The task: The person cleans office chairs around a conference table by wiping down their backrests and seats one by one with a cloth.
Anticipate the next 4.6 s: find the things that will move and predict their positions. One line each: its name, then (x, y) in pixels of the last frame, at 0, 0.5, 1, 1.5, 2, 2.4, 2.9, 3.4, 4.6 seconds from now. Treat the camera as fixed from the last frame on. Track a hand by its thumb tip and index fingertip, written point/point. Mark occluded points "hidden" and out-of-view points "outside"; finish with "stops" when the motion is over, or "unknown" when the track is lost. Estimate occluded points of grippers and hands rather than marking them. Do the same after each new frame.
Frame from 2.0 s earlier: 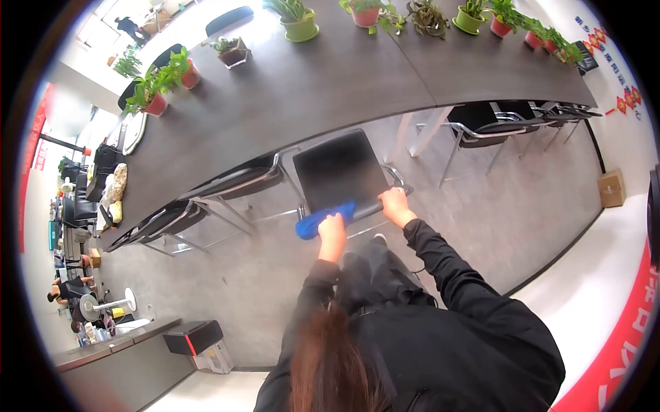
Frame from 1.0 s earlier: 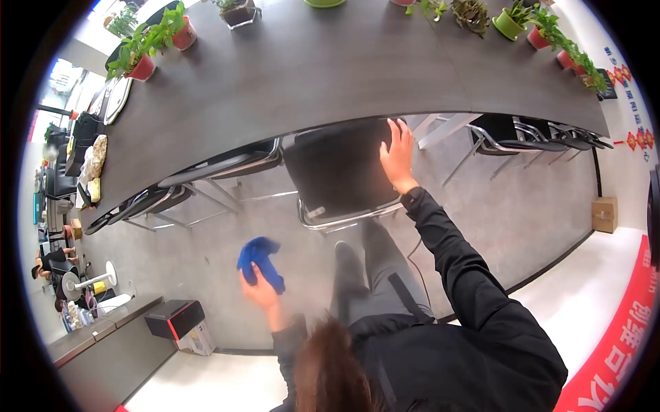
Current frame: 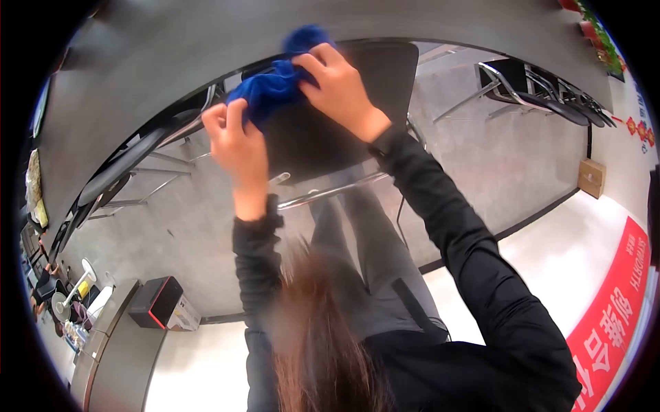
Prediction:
blue cleaning cloth: (273, 84) (275, 135) (289, 163) (255, 138) (245, 109) (319, 133) (332, 127) (365, 64) (341, 62)
left hand: (250, 119)/(248, 104) (248, 148)/(254, 140) (263, 168)/(266, 161) (238, 156)/(236, 144) (218, 132)/(216, 119) (290, 148)/(299, 141) (320, 141)/(323, 139) (347, 88)/(354, 85) (305, 81)/(323, 71)
right hand: (305, 82)/(304, 61) (302, 120)/(293, 110) (295, 153)/(288, 151) (274, 138)/(265, 135) (265, 108)/(260, 101) (335, 118)/(326, 112) (352, 131)/(344, 118) (381, 76)/(384, 57) (368, 49)/(373, 37)

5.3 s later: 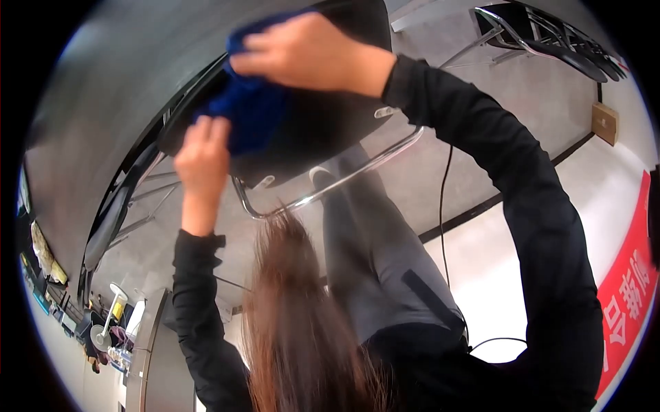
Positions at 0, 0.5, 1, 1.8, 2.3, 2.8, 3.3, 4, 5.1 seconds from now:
blue cleaning cloth: (251, 100) (311, 141) (348, 69) (229, 100) (331, 277) (342, 277) (356, 247) (346, 204) outside
black chair with chrome frame: (289, 103) (289, 103) (289, 103) (290, 110) (305, 173) (317, 174) (335, 147) (350, 119) (352, 75)
left hand: (223, 142)/(230, 129) (286, 166)/(294, 160) (316, 110)/(326, 103) (165, 134)/(164, 131) (284, 293)/(275, 289) (292, 281)/(266, 281) (283, 278)/(250, 282) (256, 258)/(261, 240) outside/(319, 403)
right hand: (264, 79)/(246, 78) (326, 129)/(316, 129) (369, 55)/(376, 40) (256, 33)/(269, 14) (384, 241)/(398, 226) (381, 268)/(411, 216) (451, 185)/(457, 158) (425, 140)/(424, 135) (470, 103)/(410, 101)

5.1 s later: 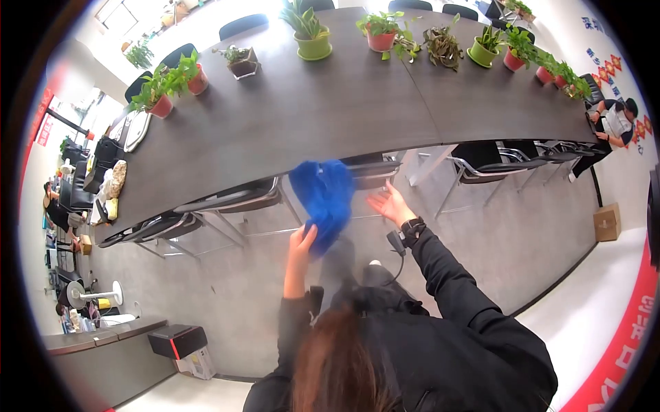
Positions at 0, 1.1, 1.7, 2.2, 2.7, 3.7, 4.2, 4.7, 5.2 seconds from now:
blue cleaning cloth: (323, 199) (242, 249) (243, 248) (209, 316) (170, 324) (170, 341) (180, 328) (188, 313) (212, 238)
black chair with chrome frame: (356, 175) (329, 178) (338, 178) stops
black chair with chrome frame: (235, 198) (235, 198) (235, 198) (235, 198) (225, 205) (237, 243) (234, 235) (239, 230) (239, 226)
left hand: (310, 224)/(317, 224) (225, 243)/(233, 242) (230, 260)/(237, 260) (193, 315)/(198, 314) (162, 321)/(168, 320) (159, 338)/(165, 339) (171, 324)/(177, 326) (184, 314)/(188, 315) (198, 266)/(202, 268)
right hand: (387, 180)/(378, 191) (339, 153)/(343, 156) (332, 190)/(330, 189) (201, 222)/(192, 203) (203, 209)/(203, 207) (226, 286)/(225, 283) (217, 230)/(212, 222) (227, 234)/(224, 217) (224, 241)/(220, 233)

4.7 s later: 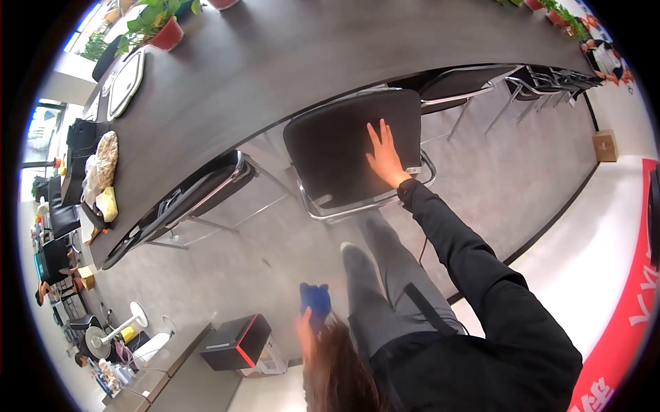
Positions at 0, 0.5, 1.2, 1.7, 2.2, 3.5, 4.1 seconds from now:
blue cleaning cloth: (315, 303) (403, 146) (317, 176) (324, 155) (358, 110) (356, 117) (316, 130)
left hand: (311, 308)/(314, 306) (408, 194)/(403, 199) (307, 172)/(305, 174) (318, 164)/(310, 157) (352, 108)/(345, 102) (338, 126)/(337, 117) (293, 148)/(284, 152)
right hand: (369, 153)/(370, 126) (422, 148)/(396, 141) (331, 177)/(331, 177) (338, 169)/(335, 166) (368, 121)/(367, 110) (373, 109)/(374, 99) (338, 123)/(338, 114)

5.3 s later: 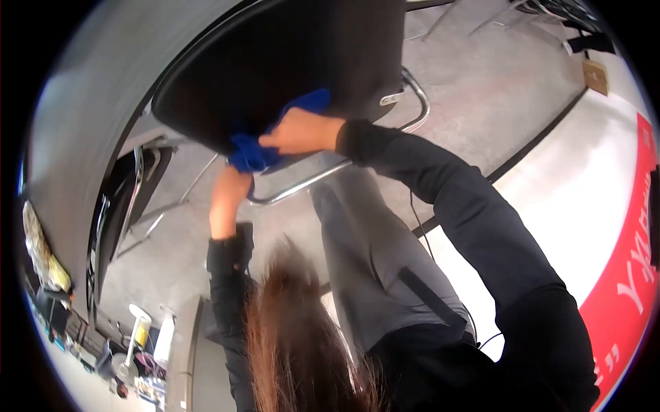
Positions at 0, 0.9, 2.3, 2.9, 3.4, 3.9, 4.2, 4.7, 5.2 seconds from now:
blue cleaning cloth: (263, 144) (347, 72) (395, 236) (369, 203) (297, 228) (246, 212) (310, 158) (399, 117) (285, 82)
black chair with chrome frame: (294, 77) (294, 77) (323, 106) (315, 108) (274, 131) (248, 119) (279, 94) (313, 62) (279, 58)
left hand: (250, 166)/(238, 165) (287, 90)/(269, 96) (323, 264)/(297, 259) (269, 241)/(267, 237) (220, 276)/(223, 257) (203, 254)/(216, 238) (235, 233)/(248, 216) (334, 253)/(311, 217) (183, 191)/(167, 157)
right hand: (276, 147)/(266, 140) (392, 48)/(394, 33) (458, 217)/(476, 196) (458, 178)/(452, 155) (406, 188)/(402, 168) (363, 142)/(362, 121) (449, 82)/(440, 75) (464, 73)/(456, 70) (418, 52)/(409, 48)

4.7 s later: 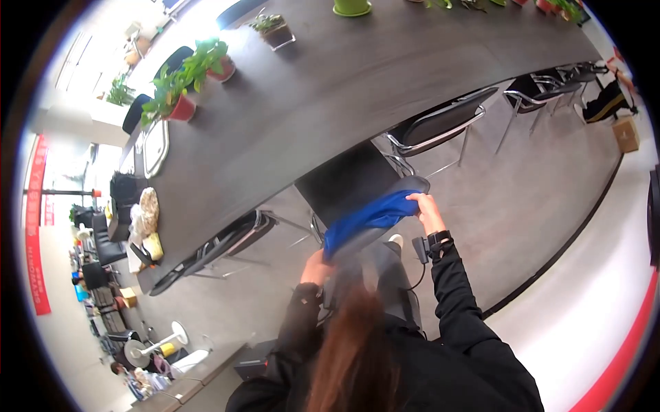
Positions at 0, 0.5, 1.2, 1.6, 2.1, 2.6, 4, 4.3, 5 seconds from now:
blue cleaning cloth: (369, 217) (332, 203) (321, 191) (330, 177) (313, 202) (256, 315) (193, 252) (193, 255) (227, 310)
black chair with chrome frame: (356, 193) (339, 188) (338, 185) (342, 181) (334, 183) (328, 189) stops
black chair with chrome frame: (229, 238) (229, 238) (229, 238) (229, 238) (229, 238) (229, 238) (238, 247) (235, 243) (238, 261)
left hand: (337, 262)/(333, 248) (292, 229)/(289, 216) (278, 208)/(283, 208) (284, 198)/(287, 201) (278, 227)/(278, 221) (244, 334)/(240, 325) (199, 267)/(199, 261) (199, 267)/(199, 263) (220, 313)/(220, 308)
right hand: (408, 196)/(407, 195) (379, 191)/(380, 189) (366, 172)/(370, 170) (367, 156)/(370, 156) (359, 179)/(368, 189) (245, 283)/(255, 285) (212, 257)/(210, 251) (209, 258)/(210, 255) (233, 307)/(234, 304)

